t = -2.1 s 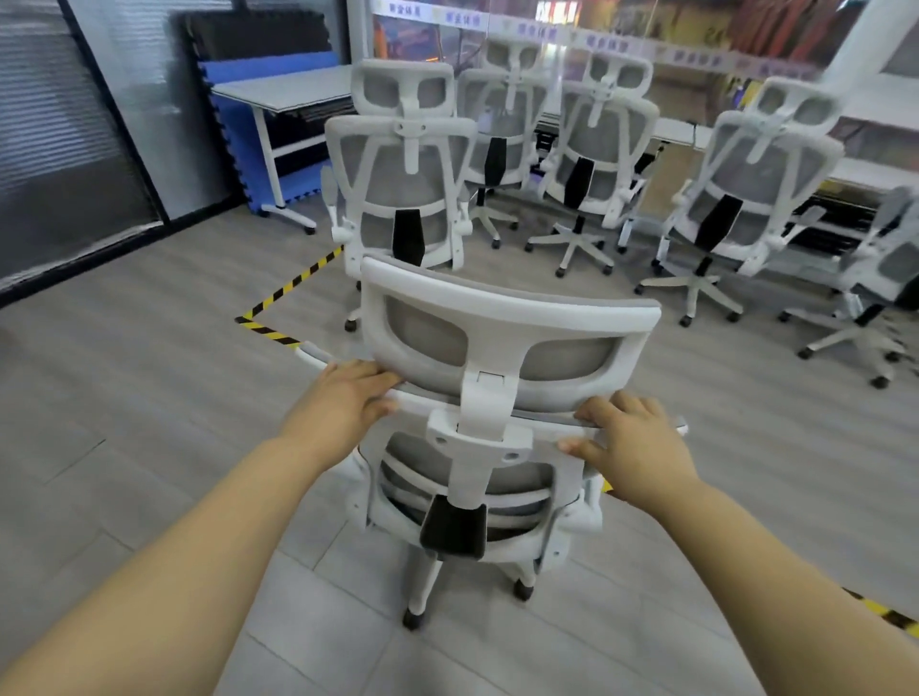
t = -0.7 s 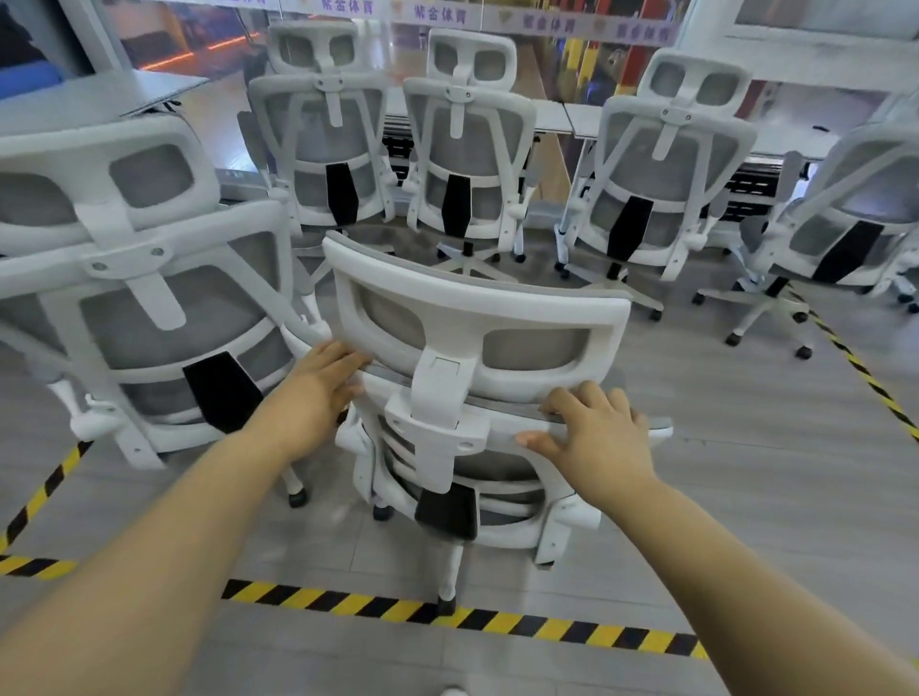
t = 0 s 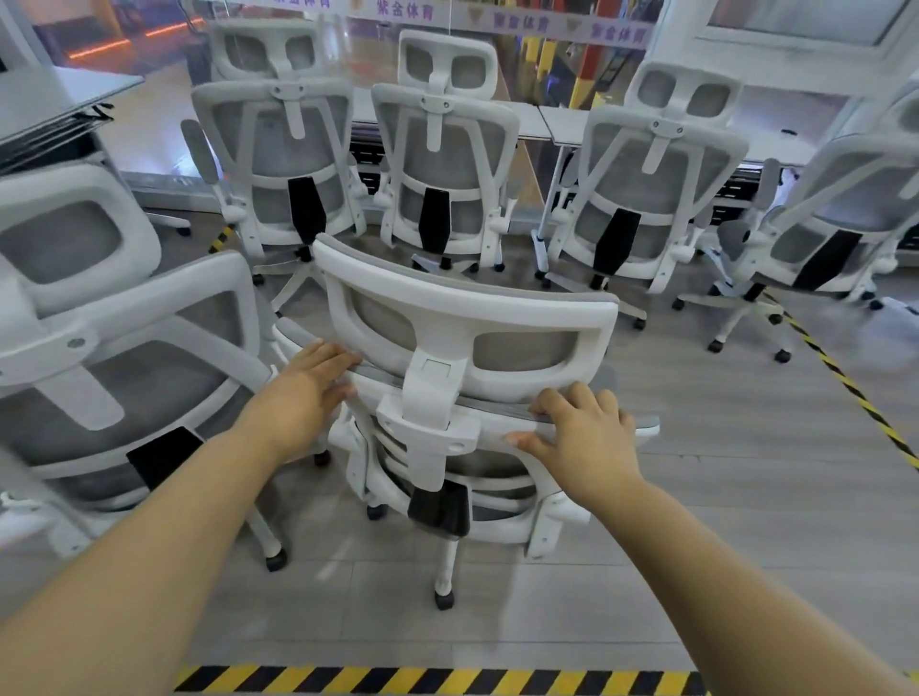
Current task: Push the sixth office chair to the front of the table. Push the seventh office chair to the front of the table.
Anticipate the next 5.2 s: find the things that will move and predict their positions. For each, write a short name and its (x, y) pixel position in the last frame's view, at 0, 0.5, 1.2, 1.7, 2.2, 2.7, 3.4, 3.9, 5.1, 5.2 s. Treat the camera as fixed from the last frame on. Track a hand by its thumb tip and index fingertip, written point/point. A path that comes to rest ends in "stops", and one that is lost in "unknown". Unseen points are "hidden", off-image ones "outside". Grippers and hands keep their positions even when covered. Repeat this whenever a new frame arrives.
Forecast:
white mesh office chair: (445, 433) (430, 419) (412, 398) stops
left hand: (348, 385)/(356, 361) (329, 367)/(338, 342) (273, 520)/(259, 495) outside unknown
right hand: (508, 428)/(532, 405) (477, 408)/(503, 386) (473, 457)/(476, 412) outside unknown

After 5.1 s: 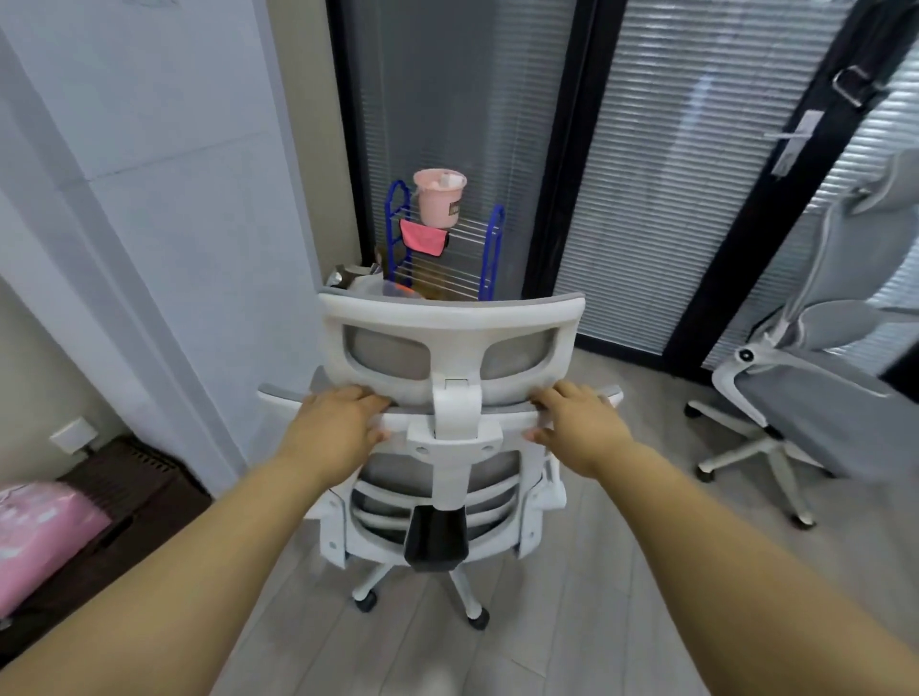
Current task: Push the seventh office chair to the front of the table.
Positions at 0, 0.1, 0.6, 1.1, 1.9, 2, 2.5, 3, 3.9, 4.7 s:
white mesh office chair: (448, 456) (452, 461) (535, 557) outside outside hidden hidden hidden hidden hidden
left hand: (385, 428)/(391, 398) (388, 436)/(396, 406) (484, 541)/(495, 501) outside unknown
right hand: (525, 425)/(529, 391) (531, 433)/(536, 399) (664, 586)/(677, 537) outside unknown

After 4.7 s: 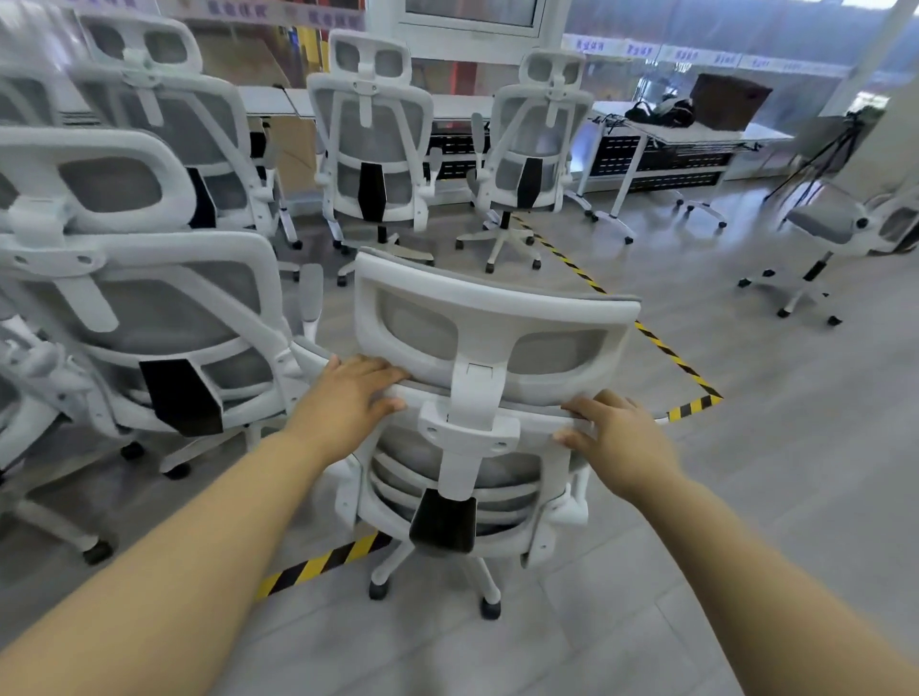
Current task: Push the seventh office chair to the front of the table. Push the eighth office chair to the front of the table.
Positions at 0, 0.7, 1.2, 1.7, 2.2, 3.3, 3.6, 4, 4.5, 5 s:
white mesh office chair: (459, 451) (433, 291) (419, 250) (431, 250) (424, 314) stops
left hand: (401, 395)/(409, 370) (399, 249)/(406, 237) (388, 215)/(393, 205) (388, 222)/(384, 209) (314, 281)/(302, 288) unknown
right hand: (556, 423)/(563, 402) (500, 273)/(508, 266) (476, 235)/(486, 231) (484, 235)/(490, 226) (437, 250)/(431, 241) unknown

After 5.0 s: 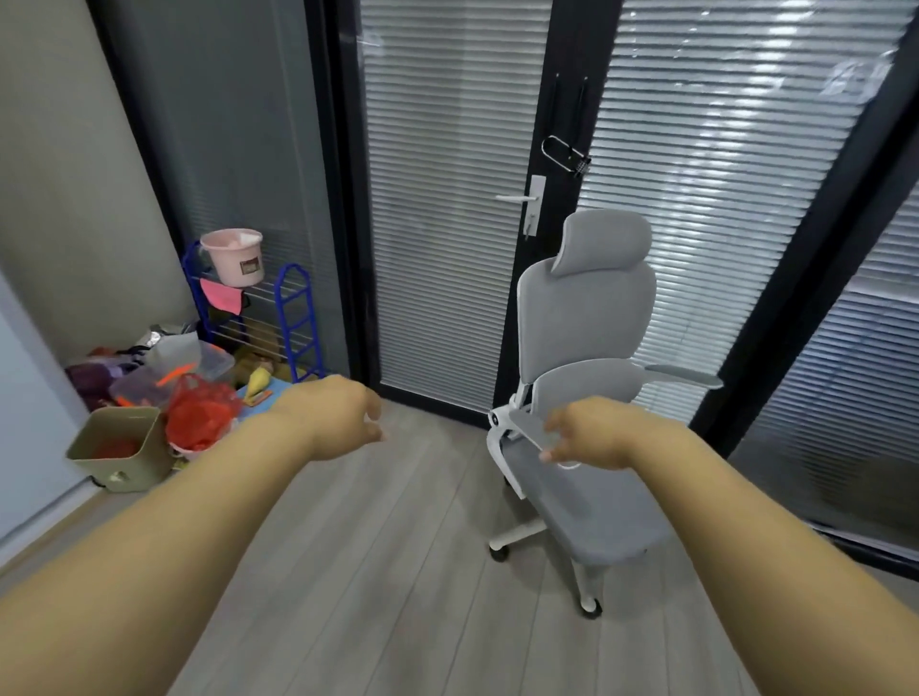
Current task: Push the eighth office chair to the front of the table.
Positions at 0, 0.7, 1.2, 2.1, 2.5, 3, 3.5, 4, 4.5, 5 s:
white office chair with grey seat: (586, 382) (586, 382) (586, 382) (575, 387) (560, 404) (549, 436) (555, 507) outside outside hidden
left hand: (389, 427)/(380, 412) (392, 288)/(380, 290) (450, 259)/(448, 262) (532, 251)/(546, 250) (539, 266)/(557, 263) (517, 282)/(532, 281) (523, 328)/(545, 327) (560, 447)/(596, 456) outside unknown
right hand: (539, 453)/(544, 436) (467, 317)/(477, 311) (498, 272)/(512, 269) (533, 274)/(549, 265) (518, 299)/(537, 285) (518, 315)/(534, 321) (506, 370)/(520, 383) (512, 532)/(536, 565) outside unknown

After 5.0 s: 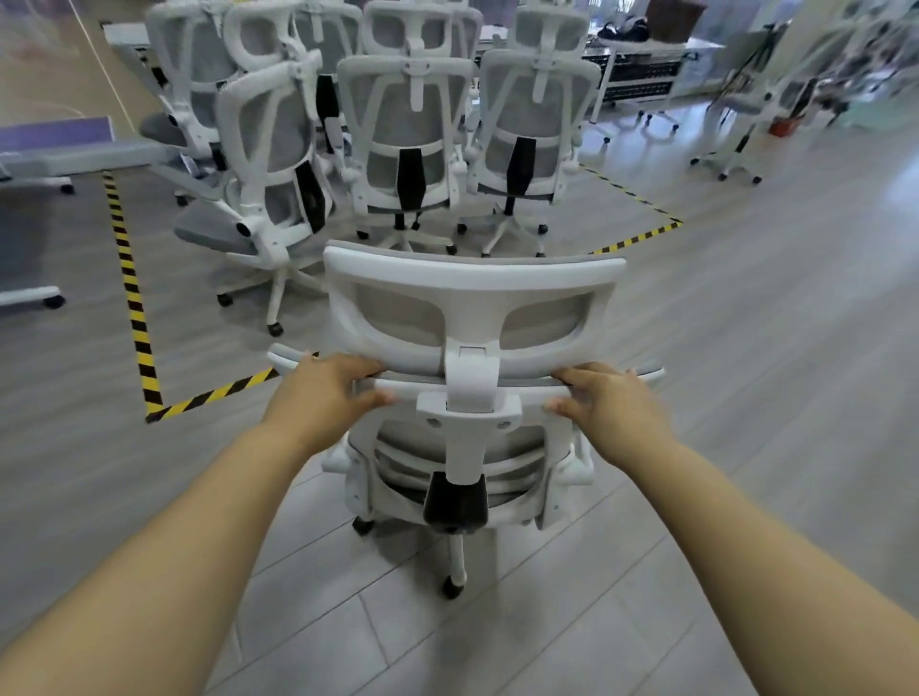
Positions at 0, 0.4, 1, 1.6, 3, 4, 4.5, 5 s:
white office chair with grey seat: (462, 438) (556, 346) (632, 260) (679, 212) (684, 142) (641, 115) (633, 112) (637, 106)
left hand: (395, 383)/(388, 359) (532, 275)/(524, 264) (627, 182)/(622, 179) (688, 143)/(680, 140) (697, 82)/(691, 80) (655, 57)/(649, 55) (650, 55)/(644, 52) (671, 55)/(662, 58)
right hand: (548, 393)/(549, 367) (643, 285)/(642, 274) (712, 199)/(706, 196) (756, 149)/(749, 151) (741, 87)/(737, 87) (689, 58)/(685, 59) (685, 52)/(680, 55) (703, 50)/(697, 50)

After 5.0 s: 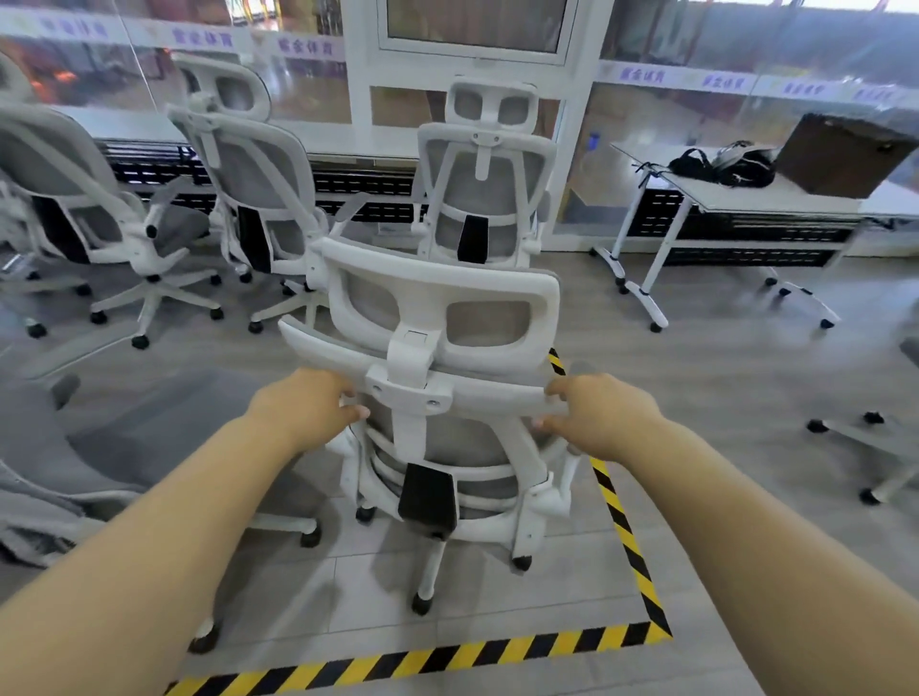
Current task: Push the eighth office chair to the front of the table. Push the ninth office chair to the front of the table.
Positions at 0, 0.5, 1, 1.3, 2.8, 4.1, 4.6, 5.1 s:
left hand: (365, 405)/(356, 394) (594, 472)/(564, 464) (775, 398)/(731, 385) (745, 315)/(709, 308) (538, 165)/(525, 170) (461, 132)/(459, 126) (479, 132)/(480, 128) (487, 138)/(487, 134)
right hand: (534, 413)/(543, 389) (783, 509)/(763, 468) outside/(888, 402) (868, 331)/(844, 314) (582, 152)/(569, 150) (514, 137)/(515, 134) (535, 138)/(533, 136) (544, 141)/(541, 141)

